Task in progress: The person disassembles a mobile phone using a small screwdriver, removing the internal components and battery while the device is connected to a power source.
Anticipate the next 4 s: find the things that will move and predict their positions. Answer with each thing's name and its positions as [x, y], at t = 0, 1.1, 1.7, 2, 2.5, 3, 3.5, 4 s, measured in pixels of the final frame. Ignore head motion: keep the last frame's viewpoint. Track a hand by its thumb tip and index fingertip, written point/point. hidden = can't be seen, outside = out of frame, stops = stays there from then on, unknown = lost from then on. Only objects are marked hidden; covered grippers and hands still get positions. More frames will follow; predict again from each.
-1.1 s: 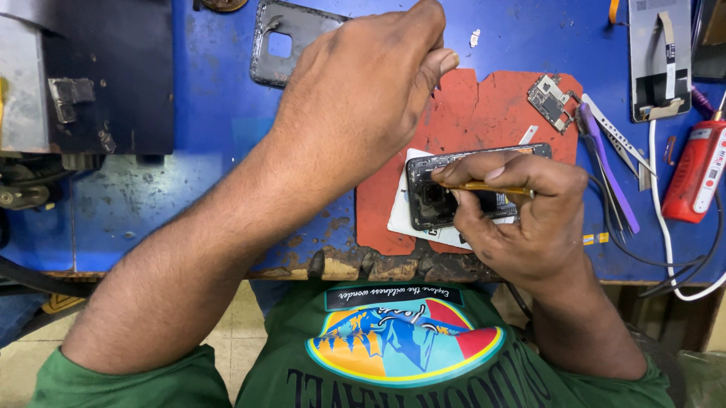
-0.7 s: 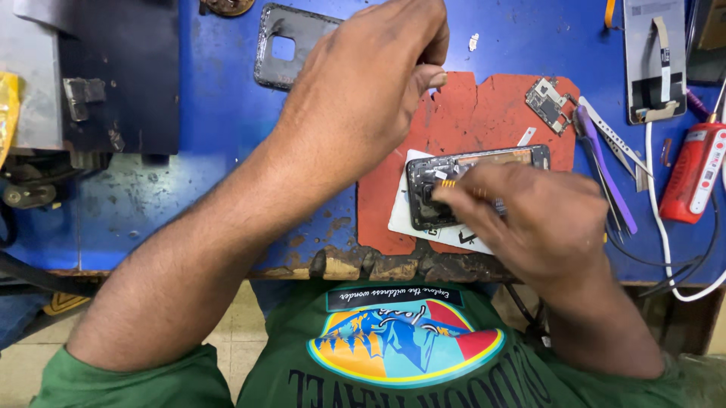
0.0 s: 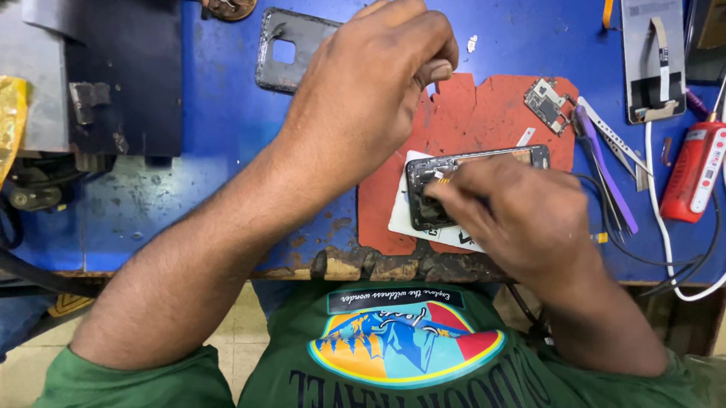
small gold screwdriver: [456, 181] [570, 166] [553, 171] [555, 172] [497, 189] hidden hidden hidden
left hand: [433, 70]/[433, 65] [470, 147]/[459, 120] [464, 150]/[455, 129] [448, 204]/[455, 133] [411, 197]/[428, 148] [412, 196]/[427, 149] stops
right hand: [435, 194]/[452, 181] [541, 162]/[613, 166] [522, 166]/[603, 164] [515, 175]/[588, 158] [469, 186]/[514, 177] [455, 204]/[480, 187] [454, 195]/[474, 180] [455, 193]/[475, 176]

